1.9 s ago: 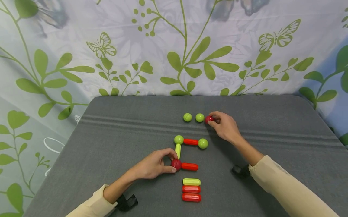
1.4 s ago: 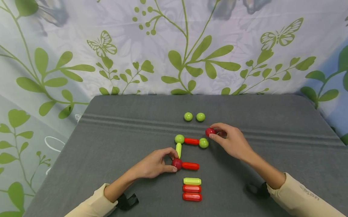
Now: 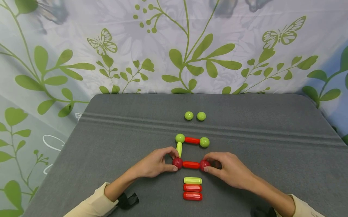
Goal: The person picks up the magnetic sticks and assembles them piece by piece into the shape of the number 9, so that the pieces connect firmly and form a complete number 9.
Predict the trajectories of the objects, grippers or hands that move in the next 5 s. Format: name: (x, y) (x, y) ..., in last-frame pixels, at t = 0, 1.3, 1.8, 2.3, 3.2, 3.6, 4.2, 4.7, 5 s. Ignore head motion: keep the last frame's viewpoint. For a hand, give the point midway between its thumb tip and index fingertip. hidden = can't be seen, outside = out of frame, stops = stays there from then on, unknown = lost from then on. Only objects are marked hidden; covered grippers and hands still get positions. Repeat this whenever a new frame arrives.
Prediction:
yellow-green magnetic stick: (192, 180) (192, 180) (192, 180) (192, 180) (193, 179) (193, 179) (199, 161) (207, 154) (209, 152)
right hand: (205, 166) (205, 168) (206, 166) (200, 177) (196, 181) (197, 181) (204, 165) (211, 155) (213, 152)

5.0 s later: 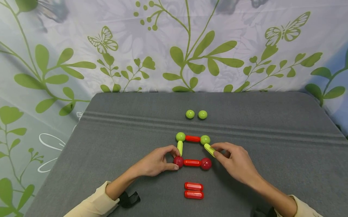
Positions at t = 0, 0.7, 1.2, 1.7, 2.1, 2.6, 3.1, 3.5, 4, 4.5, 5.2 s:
right hand: (215, 151) (214, 151) (210, 153) (208, 152) (208, 151) (208, 150) (206, 150) (204, 153) (204, 154) (204, 154) (210, 156)

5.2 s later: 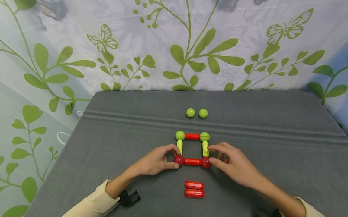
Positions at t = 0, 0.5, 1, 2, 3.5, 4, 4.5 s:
red magnetic stick: (194, 185) (194, 185) (194, 185) (207, 185) (209, 181) stops
right hand: (210, 155) (200, 178) (195, 185) (206, 186) (208, 178) stops

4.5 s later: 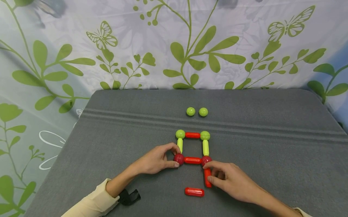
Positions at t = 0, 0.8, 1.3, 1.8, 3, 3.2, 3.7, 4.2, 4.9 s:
green magnetic ball: (203, 112) (203, 112) (203, 112) (203, 112) (203, 111) (203, 112) (204, 114) (207, 124) (209, 152)
right hand: (207, 176) (207, 176) (207, 172) (208, 132) (205, 111) (205, 111) (206, 113) (210, 125) (211, 154)

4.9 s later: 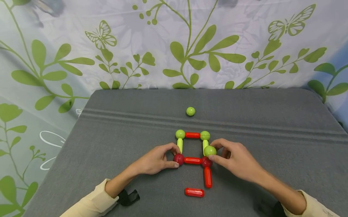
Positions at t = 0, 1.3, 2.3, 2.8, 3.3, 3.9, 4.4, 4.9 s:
green magnetic ball: (210, 152) (212, 191) (210, 195) stops
left hand: (182, 162) (182, 161) (182, 161) (182, 161) (182, 161) (181, 161) (195, 193) (197, 196)
right hand: (212, 154) (213, 193) (211, 198) stops

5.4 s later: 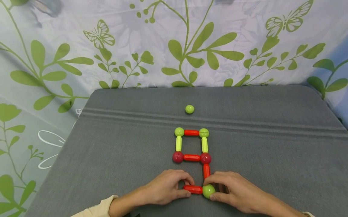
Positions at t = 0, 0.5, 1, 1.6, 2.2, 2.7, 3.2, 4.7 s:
left hand: (195, 192) (195, 193) (195, 192) (195, 192) (188, 174) (177, 134) (182, 109) (195, 111)

